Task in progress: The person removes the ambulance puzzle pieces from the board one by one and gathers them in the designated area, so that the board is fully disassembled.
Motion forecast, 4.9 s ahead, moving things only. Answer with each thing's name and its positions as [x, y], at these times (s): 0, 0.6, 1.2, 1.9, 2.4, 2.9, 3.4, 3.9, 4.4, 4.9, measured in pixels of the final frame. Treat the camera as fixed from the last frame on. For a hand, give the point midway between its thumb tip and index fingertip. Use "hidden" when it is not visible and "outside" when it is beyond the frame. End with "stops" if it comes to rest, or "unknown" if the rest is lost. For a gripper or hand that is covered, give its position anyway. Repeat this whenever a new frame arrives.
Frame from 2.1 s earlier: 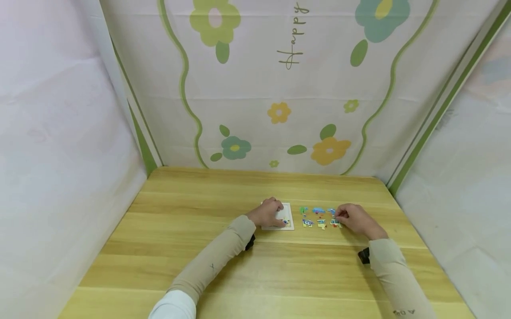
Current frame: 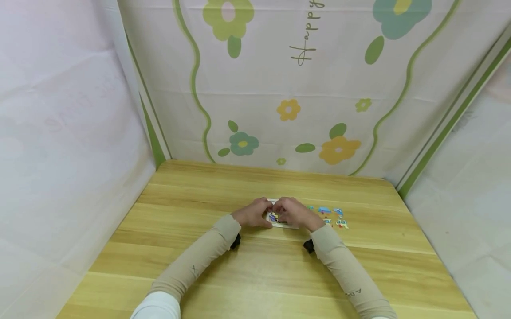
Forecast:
purple and yellow puzzle piece: [273, 218] [274, 217] [288, 219] [313, 225] [315, 233] stops
right hand: [275, 217] [274, 213] [289, 214] [317, 221] [317, 227] [312, 224] [287, 221] [285, 223] [286, 223] [285, 219]

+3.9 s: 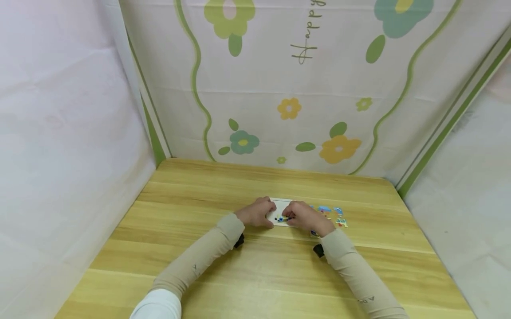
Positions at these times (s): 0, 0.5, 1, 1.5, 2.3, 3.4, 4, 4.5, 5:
blue and yellow puzzle piece with dark tab: [281, 219] [281, 220] [281, 219] [293, 218] [327, 230] stops
right hand: [285, 222] [286, 221] [285, 217] [298, 216] [334, 230] [333, 231] [305, 219] [291, 220] [290, 219]

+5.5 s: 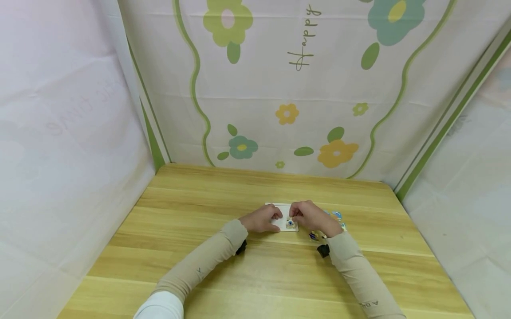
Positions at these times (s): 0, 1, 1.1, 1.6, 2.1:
pale yellow corner puzzle piece with blue spot: [291, 223] [337, 240] [342, 240] [350, 239] [345, 237]
right hand: [293, 220] [340, 238] [345, 239] [354, 237] [348, 234]

